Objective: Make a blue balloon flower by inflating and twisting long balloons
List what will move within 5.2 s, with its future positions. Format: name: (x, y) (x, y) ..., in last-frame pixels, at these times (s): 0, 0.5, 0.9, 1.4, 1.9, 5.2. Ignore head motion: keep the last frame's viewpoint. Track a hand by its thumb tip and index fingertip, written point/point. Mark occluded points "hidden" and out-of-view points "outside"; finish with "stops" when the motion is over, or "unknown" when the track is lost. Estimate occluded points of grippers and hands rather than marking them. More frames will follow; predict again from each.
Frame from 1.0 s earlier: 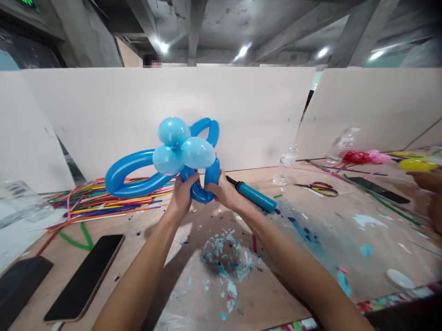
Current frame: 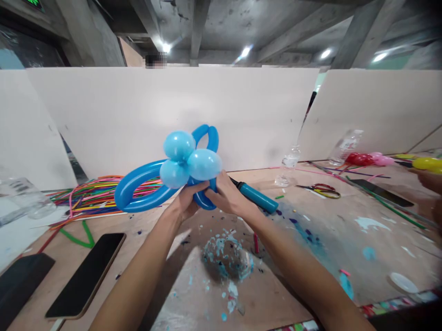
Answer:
dark blue twisted long balloon: (169, 179) (178, 170) (185, 163) (203, 177) (202, 179) (205, 145)
light blue twisted long balloon: (188, 161) (183, 167) (180, 172) (175, 178) (165, 173) (202, 129)

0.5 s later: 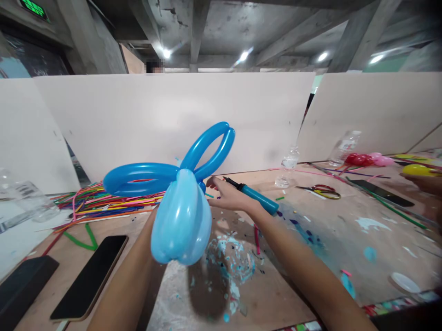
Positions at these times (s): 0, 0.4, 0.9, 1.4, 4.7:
dark blue twisted long balloon: (181, 172) (187, 166) (204, 178) (203, 180) (206, 147)
light blue twisted long balloon: (185, 169) (182, 174) (178, 180) (168, 175) (203, 132)
right hand: (205, 202)/(205, 187) (208, 185)/(207, 183) (210, 194)/(204, 190) (211, 188)/(212, 188) (233, 208)/(232, 199)

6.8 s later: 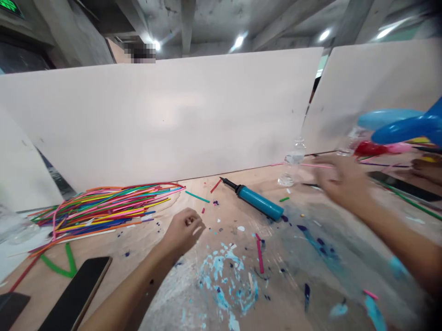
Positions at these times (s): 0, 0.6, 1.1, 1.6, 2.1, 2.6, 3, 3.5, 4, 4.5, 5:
blue hand pump with black nozzle: (256, 200) (256, 200) (256, 200) (256, 200) (256, 200) (256, 200) (256, 200) (259, 201) (222, 237) (215, 260) (220, 267)
short teal uninflated balloon: (198, 197) (198, 197) (198, 197) (198, 197) (198, 197) (198, 197) (198, 197) (192, 191) (195, 186) (196, 185) (204, 194)
left hand: (202, 223)/(201, 227) (197, 213)/(196, 223) (197, 219)/(197, 224) (196, 220)/(197, 224) (194, 218)/(195, 222) (185, 213)/(188, 213) (183, 198)/(185, 193) (208, 203)/(211, 209) (190, 183)/(186, 177) (192, 184)/(189, 181) (204, 198)/(206, 185)
right hand: (296, 175)/(292, 170) (227, 196)/(225, 189) (227, 197)/(225, 192) (227, 197)/(224, 191) (228, 198)/(225, 192) (230, 196)/(228, 191) (229, 197)/(227, 191) (225, 200)/(226, 196) (200, 185)/(203, 189) (198, 201)/(201, 187) (203, 196)/(205, 202)

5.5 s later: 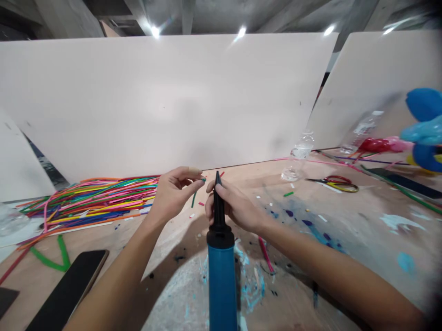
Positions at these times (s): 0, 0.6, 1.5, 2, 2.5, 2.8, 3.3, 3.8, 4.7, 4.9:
blue hand pump with black nozzle: (222, 268) (224, 279) (225, 282) (224, 283) (224, 284) (224, 284) (223, 284) (224, 285) (223, 290) (224, 294)
short teal uninflated balloon: (195, 196) (205, 188) (202, 192) (202, 192) (200, 194) (200, 194) (201, 194) (200, 194) (204, 190) (204, 191)
left hand: (204, 181)/(202, 174) (202, 186)/(202, 181) (198, 188)/(202, 185) (196, 189)/(202, 188) (195, 189)/(200, 186) (195, 190)/(201, 186) (196, 190)/(203, 188) (196, 190)/(202, 185) (199, 193)/(203, 177) (200, 190)/(201, 174)
right hand: (214, 185)/(209, 191) (199, 200)/(201, 209) (200, 200)/(199, 209) (199, 202)/(197, 212) (199, 203)/(196, 212) (199, 203)/(196, 212) (199, 202)/(199, 212) (199, 202)/(197, 211) (199, 214)/(202, 203) (199, 221)/(204, 206)

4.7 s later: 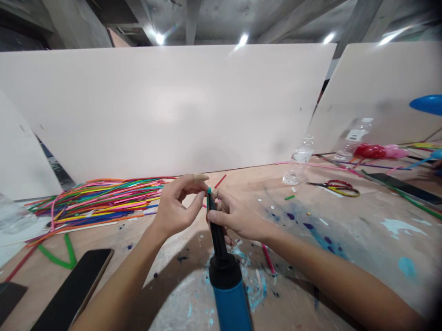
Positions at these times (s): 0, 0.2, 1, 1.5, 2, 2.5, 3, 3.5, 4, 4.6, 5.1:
dark blue twisted long balloon: (427, 105) (427, 105) (427, 105) (427, 105) (427, 105) (427, 105) (427, 105) (427, 105) (427, 105) (427, 105) (331, 121)
light blue twisted long balloon: hidden hidden hidden hidden outside outside outside outside outside outside (307, 116)
blue hand pump with black nozzle: (228, 287) (229, 290) (232, 299) (232, 299) (232, 301) (233, 302) (233, 300) (236, 299) (228, 296) (195, 266) (210, 257)
short teal uninflated balloon: (209, 192) (209, 193) (211, 195) (210, 194) (212, 195) (217, 195) (217, 183) (219, 180) (196, 187) (179, 192) (183, 193)
left hand: (205, 195)/(209, 179) (206, 192)/(207, 176) (206, 195)/(206, 181) (204, 201)/(211, 188) (210, 200)/(209, 180) (220, 194)/(206, 177) (224, 191)/(217, 181) (228, 194)/(218, 187) unknown
right hand: (205, 215)/(206, 205) (205, 221)/(209, 207) (207, 228)/(224, 214) (209, 224)/(225, 215) (208, 237)/(224, 215) (216, 214)/(225, 207) (218, 213)/(229, 202) (231, 194)/(222, 180) (224, 206)/(207, 190) (292, 199)/(290, 178) (321, 151)/(339, 145)

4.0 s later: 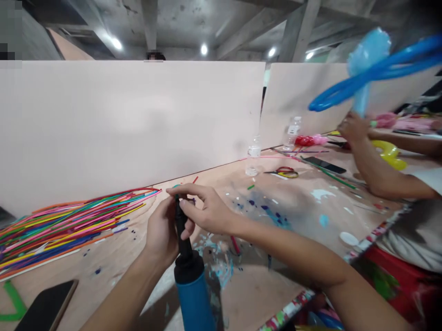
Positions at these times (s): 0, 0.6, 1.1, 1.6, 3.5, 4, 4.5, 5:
dark blue twisted long balloon: (373, 75) (373, 75) (266, 122) (284, 64) (177, 204) (168, 254) (172, 205) (132, 170)
light blue twisted long balloon: (366, 66) (366, 66) (250, 120) (284, 46) (186, 141) (180, 190) (180, 190) (205, 170)
blue hand pump with black nozzle: (192, 280) (170, 268) (184, 257) (199, 247) stops
short teal uninflated balloon: (161, 193) (149, 202) (153, 201) (157, 201) stops
right hand: (180, 204)/(165, 193) (241, 188)/(237, 171) (266, 146)/(277, 139) (264, 124)/(252, 127) (220, 200)/(219, 192) (237, 179)/(230, 176) (219, 202)/(220, 186) (227, 192)/(226, 195)

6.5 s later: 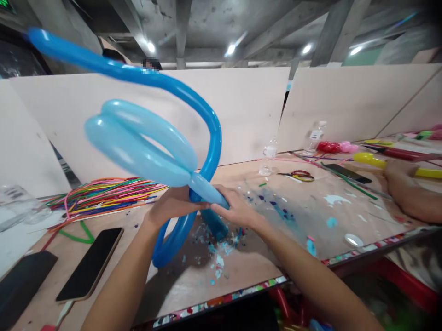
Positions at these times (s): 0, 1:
dark blue twisted long balloon: (198, 188) (194, 201)
light blue twisted long balloon: (155, 152) (174, 175)
right hand: (211, 206)/(206, 190) (201, 206)/(199, 199)

